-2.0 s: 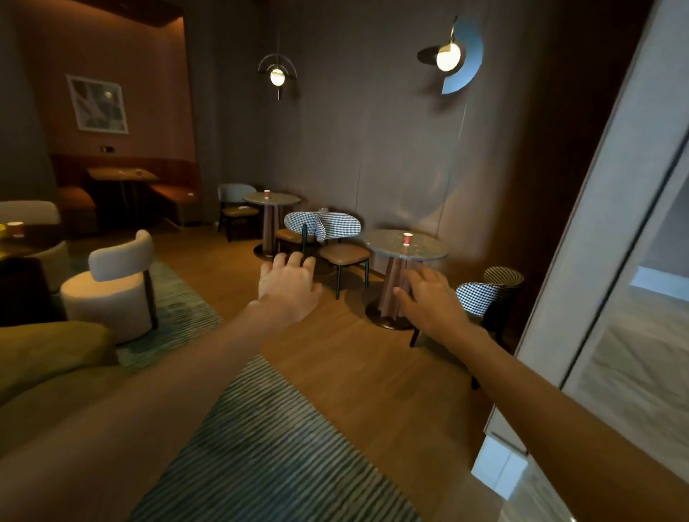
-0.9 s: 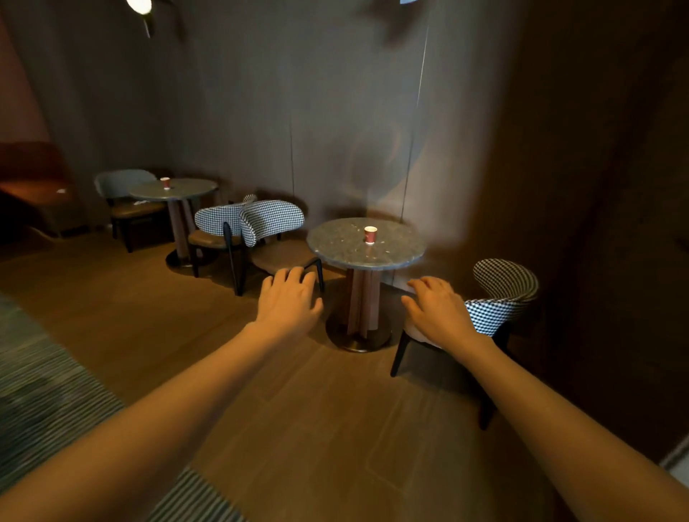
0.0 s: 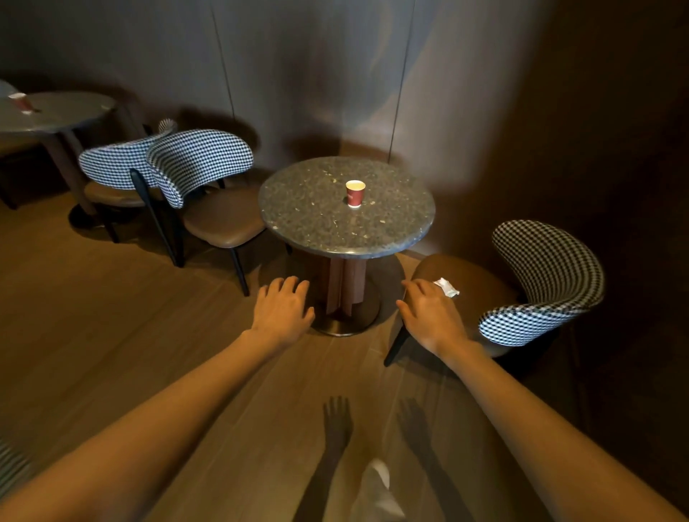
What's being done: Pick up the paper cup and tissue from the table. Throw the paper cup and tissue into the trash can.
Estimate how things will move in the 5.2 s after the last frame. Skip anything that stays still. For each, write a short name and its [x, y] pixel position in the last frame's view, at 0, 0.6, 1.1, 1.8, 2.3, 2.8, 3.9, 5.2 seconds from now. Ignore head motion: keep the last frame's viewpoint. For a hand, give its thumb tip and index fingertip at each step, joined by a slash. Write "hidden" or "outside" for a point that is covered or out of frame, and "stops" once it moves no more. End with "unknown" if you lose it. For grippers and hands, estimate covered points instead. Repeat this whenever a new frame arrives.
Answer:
red paper cup: [355, 194] [355, 194] [355, 194] [359, 183] [420, 207] [486, 243] [478, 292] [506, 388]
crumpled white tissue: [447, 287] [447, 287] [447, 287] [447, 287] [447, 287] [447, 287] [451, 298] [494, 334]
left hand: [313, 304]/[305, 277] [321, 223]/[313, 211] [309, 181]/[305, 174] [323, 191]/[321, 184] [376, 202]/[377, 197] [448, 228]/[451, 223] [443, 301]/[448, 293] [484, 333]/[495, 331]
right hand: [399, 298]/[405, 277] [369, 216]/[374, 206] [355, 191]/[367, 180] [350, 188]/[360, 179] [407, 210]/[425, 204] [472, 242]/[494, 243] [467, 289]/[481, 291] [476, 368]/[520, 396]

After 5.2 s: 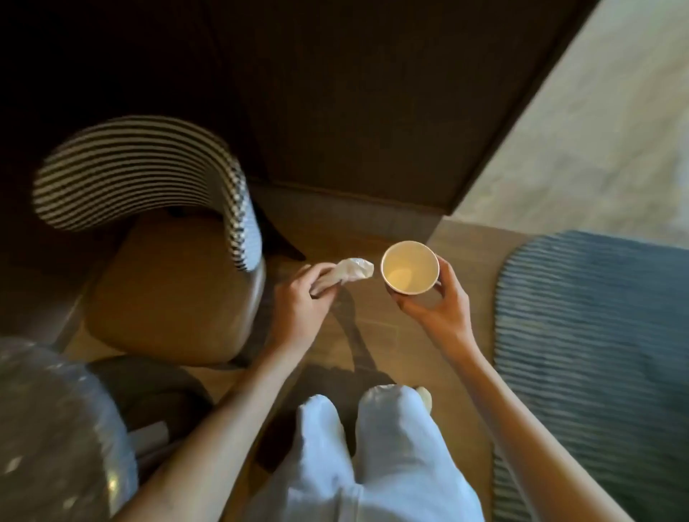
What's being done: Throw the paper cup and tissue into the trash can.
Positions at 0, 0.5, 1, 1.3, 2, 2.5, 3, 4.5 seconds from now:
red paper cup: [409, 269] outside outside outside outside outside outside outside
crumpled white tissue: [344, 273] [622, 290] outside outside outside outside outside outside
left hand: [340, 285]/[336, 271] [621, 297]/[607, 284] outside outside outside outside outside outside
right hand: [391, 300]/[421, 257] [670, 347]/outside outside outside outside outside outside outside

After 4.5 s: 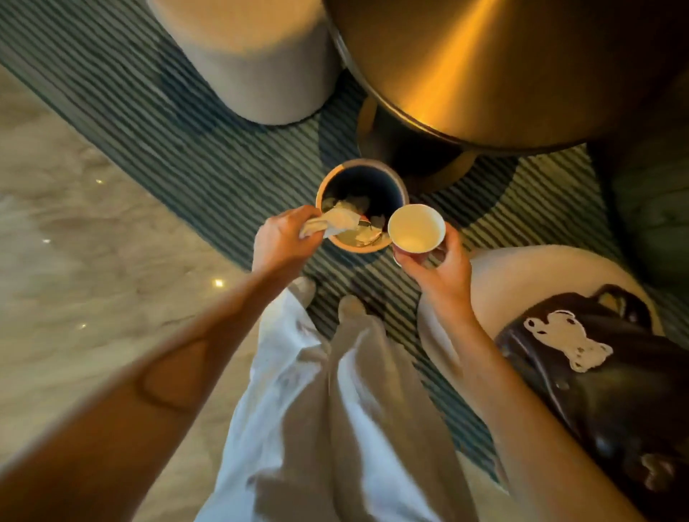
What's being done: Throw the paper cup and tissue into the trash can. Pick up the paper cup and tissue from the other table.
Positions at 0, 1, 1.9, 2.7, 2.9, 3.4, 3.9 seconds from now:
red paper cup: [416, 231] [362, 211] hidden hidden hidden hidden hidden
left hand: [321, 229]/[320, 218] [342, 185]/[351, 161] outside unknown
right hand: [396, 252]/[429, 219] [378, 214]/[398, 212] outside unknown

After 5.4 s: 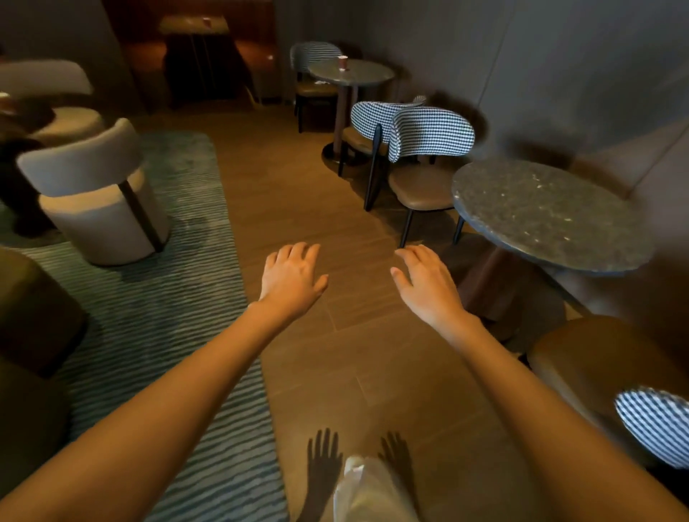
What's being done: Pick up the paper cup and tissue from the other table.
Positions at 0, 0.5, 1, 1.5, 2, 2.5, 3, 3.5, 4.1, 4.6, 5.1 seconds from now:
red paper cup: [342, 62] [342, 62] [342, 62] [342, 62] [342, 62] [342, 62] [342, 62] [342, 62] [345, 62] [356, 61] [365, 73]
left hand: [326, 273]/[314, 242] [307, 176]/[295, 160] [289, 124]/[281, 114] [294, 84]/[287, 80] [296, 66]/[292, 62] [309, 62]/[308, 59] [312, 61]/[310, 59] [320, 54]/[320, 53] [331, 59]/[332, 59] [345, 59]/[349, 59] [361, 70]/[367, 71]
right hand: [394, 265]/[398, 248] [341, 169]/[341, 160] [322, 116]/[326, 114] [319, 82]/[321, 80] [318, 66]/[320, 65] [330, 64]/[333, 65] [331, 61]/[333, 61] [334, 57]/[343, 57] [340, 61]/[349, 62] [349, 61]/[358, 62] [359, 72]/[366, 74]

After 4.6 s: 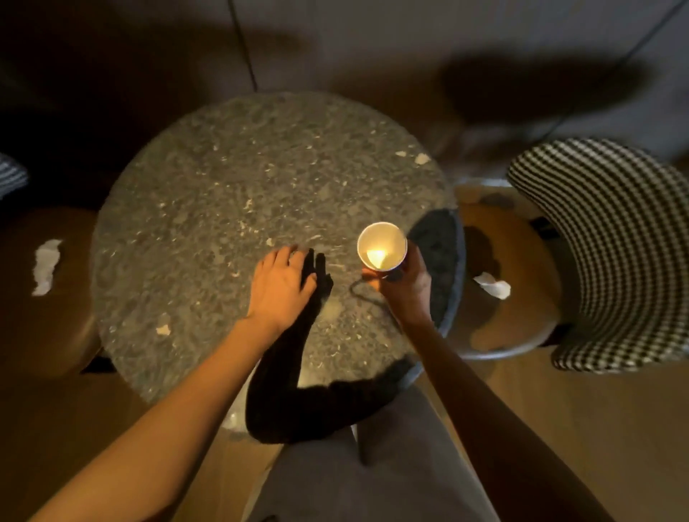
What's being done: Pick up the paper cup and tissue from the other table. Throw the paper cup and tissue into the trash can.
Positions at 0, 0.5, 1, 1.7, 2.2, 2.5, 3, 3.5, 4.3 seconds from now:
red paper cup: [382, 250] [601, 300] [599, 290] [532, 295] [550, 299] [623, 350] outside outside outside
crumpled white tissue: [492, 285] [492, 285] [492, 285] [494, 296] [504, 293] [553, 320] outside outside outside
left hand: [312, 275]/[301, 252] [525, 290]/[521, 263] [548, 288]/[542, 270] [491, 291]/[493, 284] [507, 301]/[505, 289] [555, 331]/[563, 313] outside outside outside
right hand: [363, 275]/[394, 244] [569, 317]/[610, 301] [579, 301]/[606, 289] [515, 297]/[533, 295] [532, 304]/[554, 300] [592, 358]/[632, 351] outside outside outside

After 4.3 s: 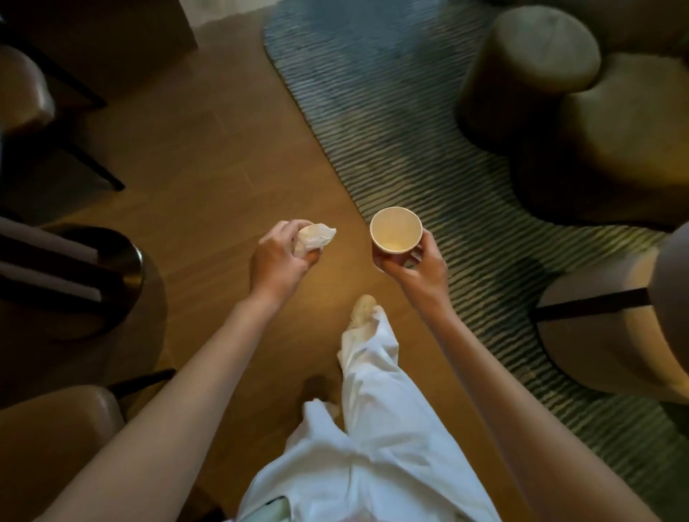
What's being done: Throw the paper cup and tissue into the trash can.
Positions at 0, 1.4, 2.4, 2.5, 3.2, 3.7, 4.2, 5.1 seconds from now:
red paper cup: [395, 236] outside outside outside outside outside outside outside
crumpled white tissue: [314, 237] outside outside outside outside outside outside hidden
left hand: [320, 252]/[313, 230] outside outside outside outside outside outside outside
right hand: [374, 258]/[405, 225] outside outside outside outside outside outside outside

